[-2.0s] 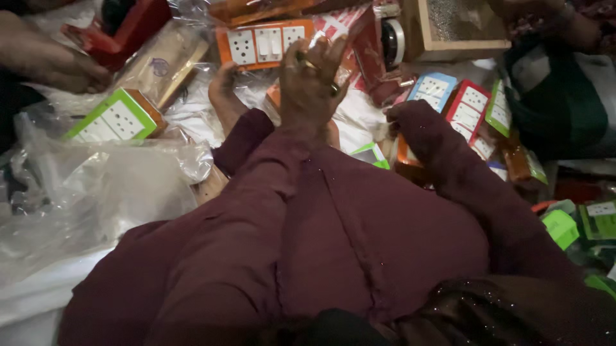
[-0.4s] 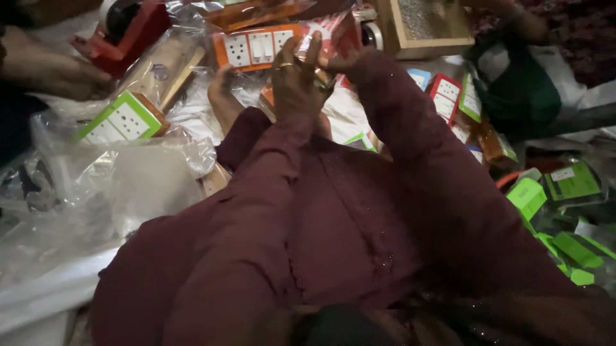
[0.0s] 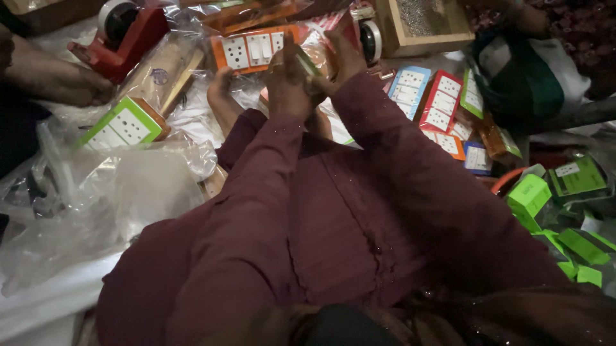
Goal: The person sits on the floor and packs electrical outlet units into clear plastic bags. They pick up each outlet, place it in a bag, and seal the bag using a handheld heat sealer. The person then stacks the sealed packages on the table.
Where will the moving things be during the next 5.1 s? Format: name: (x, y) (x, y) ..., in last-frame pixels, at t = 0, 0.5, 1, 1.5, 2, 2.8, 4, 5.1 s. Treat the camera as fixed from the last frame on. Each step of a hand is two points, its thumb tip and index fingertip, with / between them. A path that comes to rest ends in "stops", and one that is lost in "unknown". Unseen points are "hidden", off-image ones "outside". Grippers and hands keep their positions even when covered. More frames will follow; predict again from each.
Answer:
left hand: (322, 83)/(284, 30) (302, 93)/(297, 39) (300, 100)/(283, 46) (301, 98)/(282, 46) (303, 97)/(280, 44) (305, 88)/(269, 42) (300, 105)/(284, 57) (303, 94)/(288, 89)
right hand: (311, 77)/(331, 27) (383, 77)/(379, 58) (370, 66)/(363, 59) (379, 52)/(372, 44) (383, 76)/(380, 70) (301, 58)/(309, 65) (371, 58)/(371, 56) (382, 81)/(379, 75)

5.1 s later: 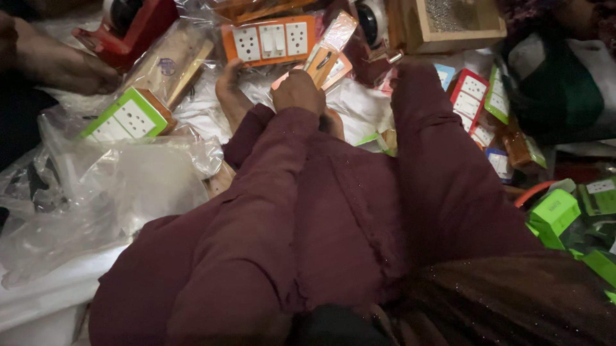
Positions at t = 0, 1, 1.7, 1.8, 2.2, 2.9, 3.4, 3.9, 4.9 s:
small green-faced wooden outlet box in clear plastic: (327, 50) (325, 45) (318, 46) (331, 60) (305, 80) (404, 69) (499, 142) stops
long orange-faced wooden outlet box in clear plastic: (269, 41) (269, 41) (269, 41) (269, 41) (269, 41) (269, 41) (269, 41) (269, 41) (274, 30)
left hand: (316, 89)/(301, 82) (315, 77)/(298, 59) (305, 81)/(290, 54) (305, 84)/(299, 54) (265, 67)/(259, 59) (238, 62)/(226, 37) (267, 51)/(246, 33) (211, 43)/(184, 37) outside
right hand: (401, 78)/(397, 71) (310, 70)/(311, 73) (335, 80)/(342, 62) (340, 78)/(348, 58) (312, 94)/(314, 57) (386, 86)/(414, 41) (427, 82)/(437, 63) (290, 72)/(293, 67) (255, 79)/outside

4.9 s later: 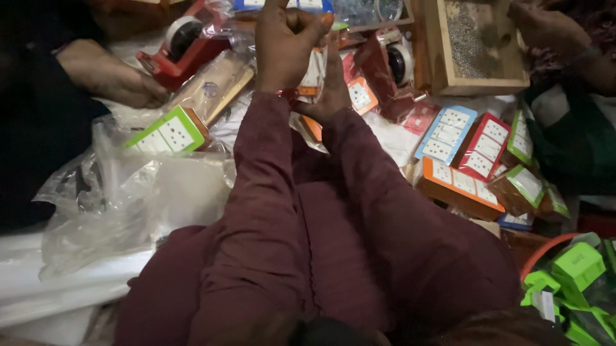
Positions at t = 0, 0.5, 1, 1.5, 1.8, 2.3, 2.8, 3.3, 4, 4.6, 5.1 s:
long orange-faced wooden outlet box in clear plastic: (310, 65) (301, 47) (321, 35) (314, 64) (327, 77) (321, 77) (329, 90) (331, 89) (325, 82) (325, 89) (326, 88)
left hand: (325, 17)/outside outside (309, 17)/outside (325, 51)/(314, 27) (350, 50)/(340, 47) (348, 77)/(340, 44) (333, 94)/(333, 42) (334, 94)/(338, 50) (287, 78)/(291, 67) (315, 100)/(315, 56) (328, 86)/(337, 64)
right hand: (287, 106)/(331, 36) (287, 83)/(332, 24) (327, 52)/(335, 45) (314, 54)/outside (362, 35)/outside (383, 27)/(380, 26) (379, 59)/(378, 64) (380, 55)/(380, 62) (398, 41)/(393, 47) (394, 46)/(389, 46) (395, 48)/(389, 48)

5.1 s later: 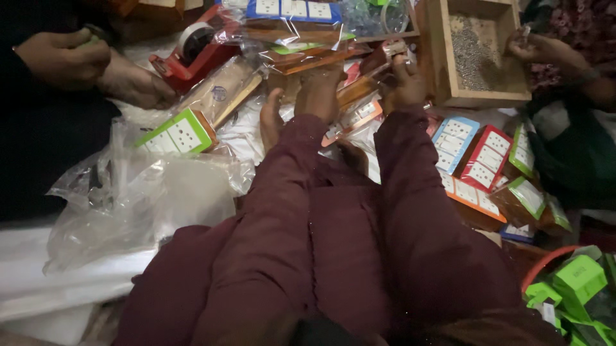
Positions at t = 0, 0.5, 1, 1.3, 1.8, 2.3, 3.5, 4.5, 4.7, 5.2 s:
left hand: (334, 94)/(343, 73) (341, 97)/(351, 56) (338, 103)/(356, 64) (331, 103)/(343, 73) (333, 110)/(337, 84) (325, 105)/(336, 71) (326, 103)/(356, 68) (302, 77)/(307, 48) (333, 87)/(339, 74) (337, 107)/(335, 64)
right hand: (400, 59)/(394, 59) (367, 87)/(360, 70) (351, 103)/(347, 95) (349, 104)/(347, 100) (411, 75)/(409, 71) (337, 102)/(334, 99) (347, 92)/(349, 90) (337, 136)/(334, 105) (338, 133)/(336, 104) (386, 103)/(396, 86)

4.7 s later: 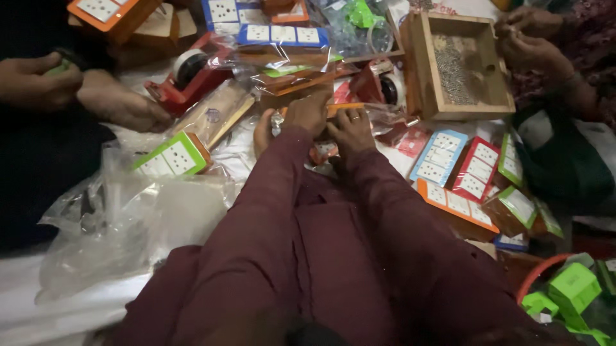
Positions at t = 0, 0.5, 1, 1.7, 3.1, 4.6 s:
left hand: (325, 105)/(329, 92) (329, 124)/(326, 83) (318, 117)/(329, 82) (321, 114)/(330, 82) (325, 121)/(323, 81) (311, 121)/(314, 85)
right hand: (331, 148)/(328, 121) (376, 119)/(386, 102) (401, 127)/(403, 124) (409, 135)/(412, 134) (367, 116)/(376, 121) (317, 116)/(322, 125)

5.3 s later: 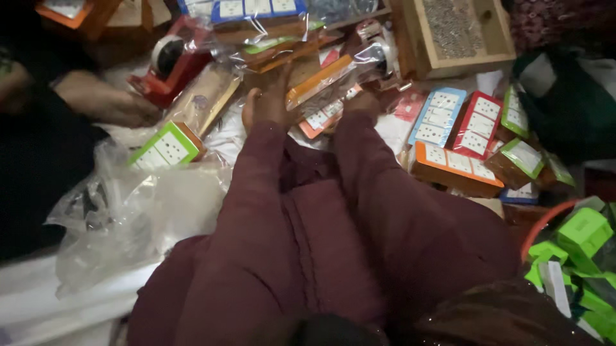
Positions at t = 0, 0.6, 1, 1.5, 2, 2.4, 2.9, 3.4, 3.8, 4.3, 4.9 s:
long orange-faced wooden outlet box in clear plastic: (318, 88) (318, 86) (328, 85) (331, 85) (343, 84) (342, 83) (343, 81) (337, 82) (339, 84) (340, 78) (330, 85)
left hand: (299, 112)/(287, 60) (312, 95)/(293, 49) (337, 81)/(328, 59) (321, 70)/(332, 57) (336, 100)/(319, 61) (332, 99)/(334, 81) (354, 82)/(351, 64) (330, 92)/(336, 61) (338, 95)/(340, 76) (342, 79)/(331, 60) (340, 83)/(332, 38)
right hand: (345, 95)/(359, 96) (340, 45)/(348, 52) (323, 89)/(340, 73) (326, 77)/(337, 69) (370, 56)/(371, 40) (369, 53)/(384, 44) (357, 65)/(360, 60) (361, 82)/(344, 76) (361, 84)/(357, 61) (353, 76)/(350, 62) (343, 80)/(341, 75)

